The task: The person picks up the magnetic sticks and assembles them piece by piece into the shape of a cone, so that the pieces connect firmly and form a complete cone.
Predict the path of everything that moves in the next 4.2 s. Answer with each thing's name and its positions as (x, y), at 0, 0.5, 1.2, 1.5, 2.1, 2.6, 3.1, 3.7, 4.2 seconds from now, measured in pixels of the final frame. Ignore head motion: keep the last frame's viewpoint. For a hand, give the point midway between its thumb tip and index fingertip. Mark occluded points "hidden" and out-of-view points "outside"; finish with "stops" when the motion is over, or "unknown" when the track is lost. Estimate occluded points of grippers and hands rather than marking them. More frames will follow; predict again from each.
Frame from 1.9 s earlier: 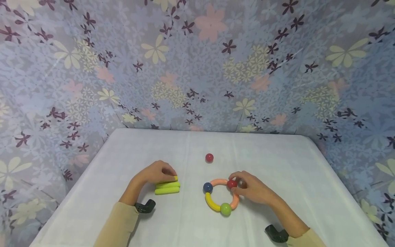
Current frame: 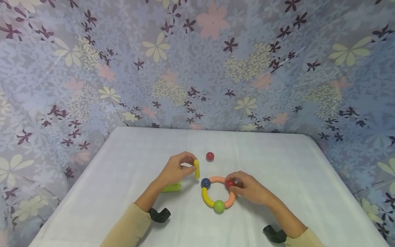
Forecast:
yellow magnetic stick: (197, 169) (205, 172) (207, 172) (207, 172) (211, 167) (213, 166) (215, 164) stops
lime green magnetic stick: (173, 185) (173, 185) (173, 185) (173, 185) (171, 183) (174, 183) (177, 171) (184, 171) (194, 173)
left hand: (202, 164) (209, 168) (204, 166) (194, 170) (181, 181) (183, 182) (185, 170) (190, 167) (199, 170)
right hand: (232, 184) (232, 184) (233, 185) (235, 186) (239, 188) (239, 188) (236, 191) (234, 193) (233, 194)

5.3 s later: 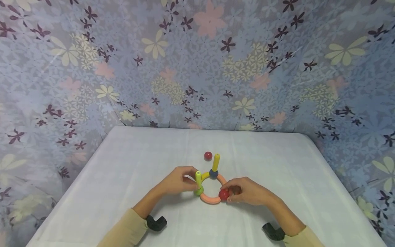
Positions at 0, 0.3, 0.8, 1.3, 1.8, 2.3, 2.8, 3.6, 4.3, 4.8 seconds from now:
yellow magnetic stick: (216, 163) (216, 163) (221, 166) (223, 168) (225, 166) (230, 166) stops
lime green magnetic stick: (199, 180) (199, 180) (198, 175) (197, 172) (199, 171) (204, 166) (206, 163) stops
lime green magnetic stick: (164, 192) (164, 192) (164, 192) (164, 192) (164, 192) (169, 190) (169, 188) (189, 176) (212, 179) (219, 182)
left hand: (205, 181) (205, 189) (203, 186) (202, 181) (192, 174) (178, 187) (177, 187) (195, 174) (217, 177) (223, 181)
right hand: (228, 194) (229, 194) (227, 199) (225, 198) (227, 194) (229, 193) (232, 188) stops

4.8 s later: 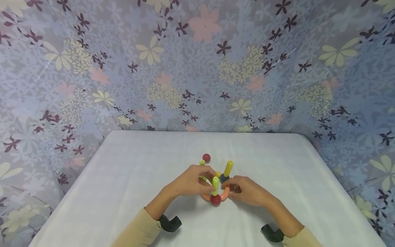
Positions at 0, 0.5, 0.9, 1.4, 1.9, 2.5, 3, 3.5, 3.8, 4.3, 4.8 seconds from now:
left hand: (220, 185) (222, 187) (223, 188) (201, 163) (207, 168) stops
right hand: (230, 191) (230, 190) (230, 190) (230, 191) (228, 191) (229, 192) (229, 173) (216, 158) (212, 158) (214, 160) (217, 158)

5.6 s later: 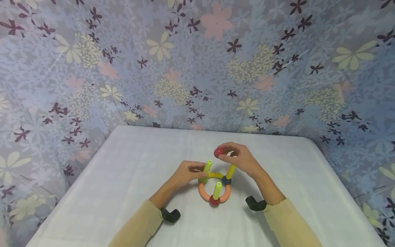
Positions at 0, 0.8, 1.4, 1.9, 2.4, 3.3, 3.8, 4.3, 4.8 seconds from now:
yellow magnetic stick: (231, 171) (231, 171) (231, 170) (226, 171) stops
red magnetic ball: (218, 153) (214, 160) (214, 160) (214, 160) (217, 163) (218, 161) (218, 161) (218, 164) (218, 165)
right hand: (223, 152) (219, 159) (233, 166) (229, 172) (226, 172) (228, 174) (224, 192) (224, 189) (224, 188)

